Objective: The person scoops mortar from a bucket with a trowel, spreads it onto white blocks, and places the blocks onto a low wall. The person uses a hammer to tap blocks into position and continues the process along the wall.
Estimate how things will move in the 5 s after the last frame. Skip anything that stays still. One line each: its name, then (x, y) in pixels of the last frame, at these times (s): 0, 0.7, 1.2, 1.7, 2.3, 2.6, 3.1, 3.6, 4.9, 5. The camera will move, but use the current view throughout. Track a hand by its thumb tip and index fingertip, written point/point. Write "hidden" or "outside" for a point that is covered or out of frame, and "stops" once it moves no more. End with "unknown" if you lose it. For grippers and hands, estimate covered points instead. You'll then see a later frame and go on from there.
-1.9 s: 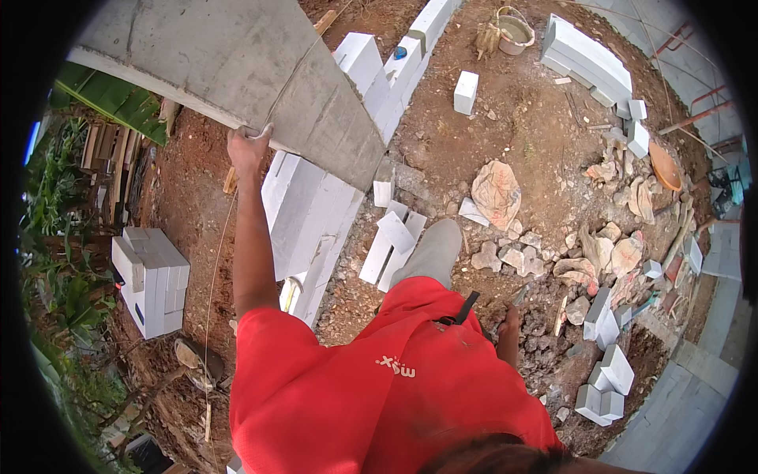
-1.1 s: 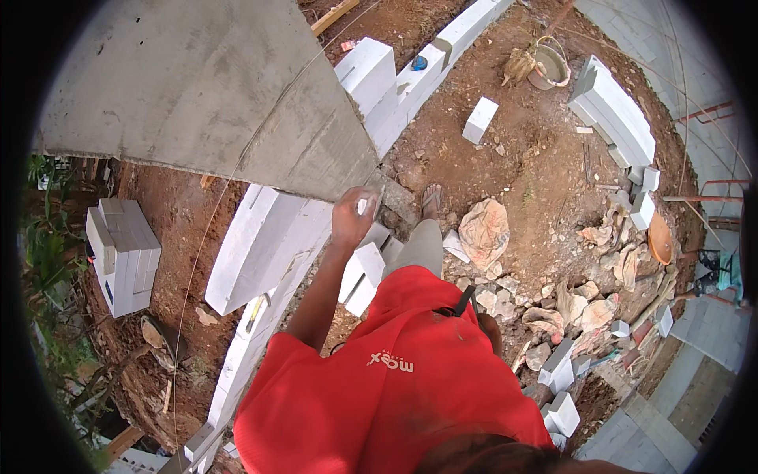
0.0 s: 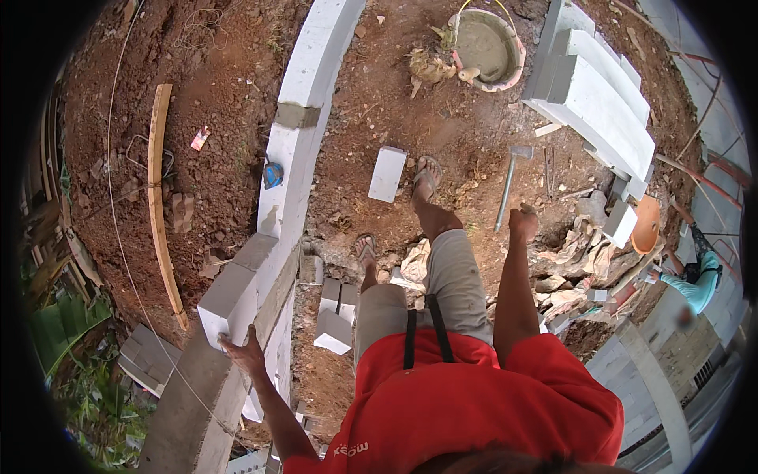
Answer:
pink mortar bucket with yellow handle: (486, 50) (486, 50) (487, 62) (454, 136) (343, 199) (343, 178) stops
wooden-handled trowel: (471, 72) (471, 72) (471, 72) (471, 72) (471, 72) (471, 72) (471, 72) (348, 180) (316, 226) (305, 233)
left hand: (250, 326)/(218, 333) (250, 340)/(221, 350) (259, 331)/(227, 341) (265, 324)/(228, 333) (265, 324)/(227, 328) (269, 333)/(227, 330) (260, 341)/(227, 333) (261, 345)/(226, 334) (266, 341)/(240, 333) (265, 343)/(242, 335)
right hand: (515, 204)/(522, 201) (477, 0)/(470, 1) (533, 74)/(535, 78) (491, 121)/(498, 134) (355, 207)/(370, 219) (342, 196)/(354, 192) (357, 189)/(368, 177) (347, 191)/(359, 181) (350, 301)/(348, 288) (338, 315)/(334, 299)

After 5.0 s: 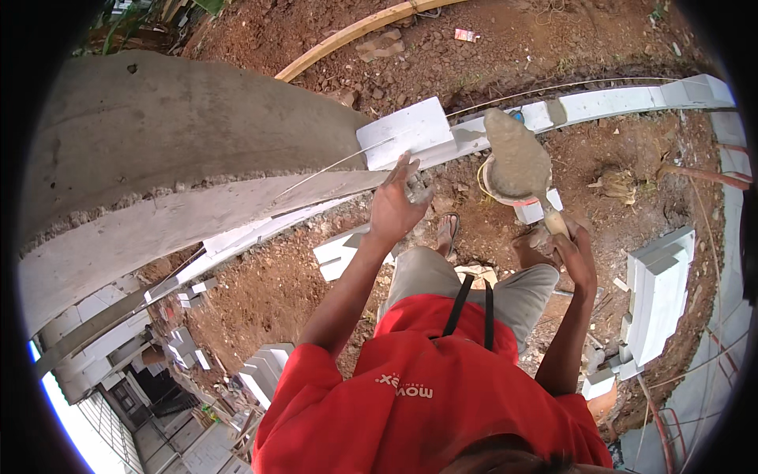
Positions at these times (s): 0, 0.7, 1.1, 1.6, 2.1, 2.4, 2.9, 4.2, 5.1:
wooden-handled trowel: (529, 172) (455, 147) (440, 131) (451, 122) (418, 167) (474, 149) (510, 154) (514, 189) (514, 189)
left hand: (432, 191)/(414, 161) (391, 219)/(378, 212) (394, 228)/(384, 221) (402, 239)/(394, 233) (405, 242)/(396, 235) (403, 244)/(395, 237) (399, 244)/(391, 236) (422, 257)/(419, 255) (407, 292)/(403, 293)
right hand: (552, 239)/(546, 228) (496, 166)/(498, 137) (481, 151)/(480, 118) (497, 160)/(510, 143) (447, 186)/(478, 166) (502, 178)/(537, 166) (523, 192)/(532, 189) (545, 224)/(545, 228) (544, 208)/(551, 232)

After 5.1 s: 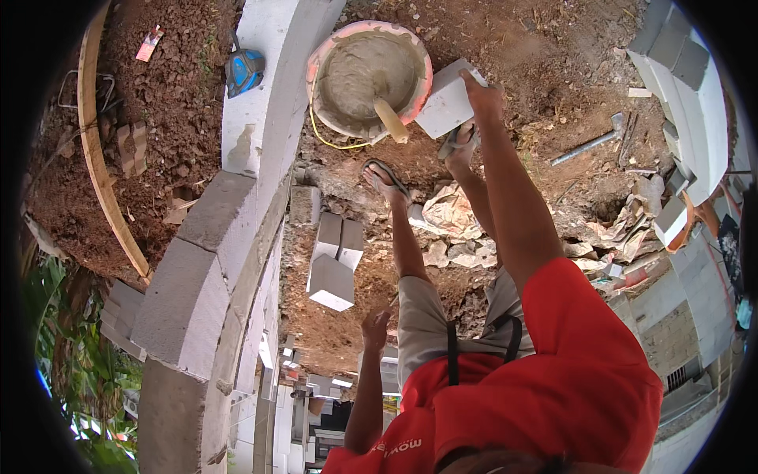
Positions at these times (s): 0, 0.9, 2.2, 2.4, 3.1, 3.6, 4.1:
short white block: (448, 101) (462, 299) (308, 453) (314, 452) outside (357, 347) (339, 285)
left hand: (387, 311)/(387, 309) (389, 286)/(402, 229) outside/(235, 435) outside/(231, 427) outside/(230, 435) (363, 403)/(285, 366) (365, 316)/(315, 310)
right hand: (459, 74)/(498, 90) (525, 365)/(550, 282) outside/(381, 411) outside/(390, 407) outside (444, 337)/(428, 286) (380, 116)/(409, 101)

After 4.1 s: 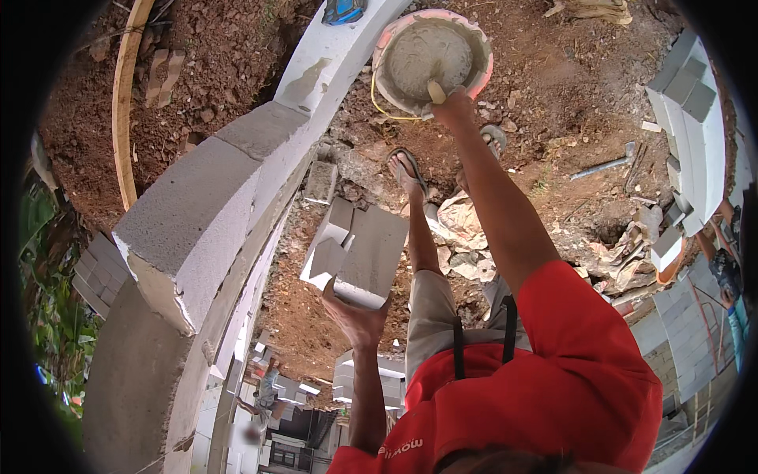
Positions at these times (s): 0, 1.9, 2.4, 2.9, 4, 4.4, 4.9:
wooden-handled trowel: (436, 88) (556, 131) (554, 140) (498, 186) hidden hidden (462, 78)
short white block: (365, 255) (438, 231) (402, 183) (378, 183) (415, 317) hidden hidden
left hand: (387, 293)/(334, 278) (457, 298)/(328, 218) (426, 232)/(304, 186) (424, 221)/(313, 174) (391, 442)/(276, 347) unknown
right hand: (429, 101)/(457, 95) (568, 202)/(581, 176) (594, 232)/(591, 184) (572, 296)/(573, 235) (539, 315)/(522, 199) unknown

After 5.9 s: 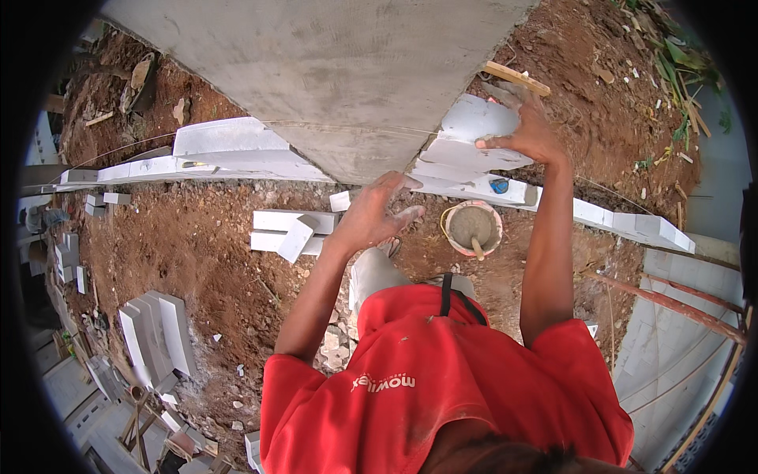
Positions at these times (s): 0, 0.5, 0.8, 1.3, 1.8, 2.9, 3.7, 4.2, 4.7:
metal-handled hatchet hammer: (492, 345) (492, 345) (492, 345) (492, 345) (492, 345) (548, 245) (517, 214) (520, 218) (553, 247)
short white block: (477, 130) (491, 125) (484, 135) (448, 116) (401, 73) (461, 130) (464, 127) (465, 132) (474, 134)
left hand: (419, 211)/(413, 187) (498, 138)/(506, 116) (492, 133)/(494, 95) (460, 106)/(458, 74) (432, 60)/(417, 29) (523, 112)/(500, 98) (528, 118)/(505, 112) (526, 116)/(504, 107) (461, 164)/(444, 168)
right hand: (482, 148)/(494, 91) (494, 133)/(507, 101) (570, 184)/(576, 172) (457, 339)/(457, 336) (453, 336)/(447, 341) (556, 239)/(545, 246) (535, 191)/(529, 206) (520, 196)/(515, 207) (556, 255)/(550, 263)

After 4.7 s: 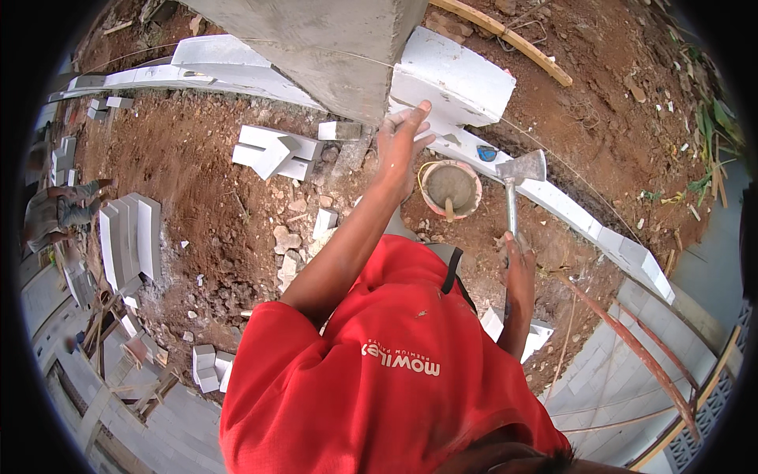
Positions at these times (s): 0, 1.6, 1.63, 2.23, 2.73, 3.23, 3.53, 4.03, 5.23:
metal-handled hatchet hammer: (513, 225) (472, 106) (472, 105) (465, 93) (560, 73) (512, 76) (508, 88) (502, 217) (479, 163)
left hand: (423, 105)/(413, 109) (426, 113)/(433, 113) (426, 113)/(433, 112) (421, 101)/(430, 100) (431, 62)/(407, 79) (420, 59)/(398, 77) (417, 57)/(405, 69) (513, 69)/(493, 41) (495, 64)/(475, 47)
right hand: (512, 233)/(505, 240) (486, 121)/(495, 124) (476, 123)/(488, 126) (466, 123)/(479, 127) (541, 110)/(521, 113) (489, 115)/(497, 125) (507, 130)/(502, 140) (504, 222)/(494, 228) (470, 159)/(469, 160)

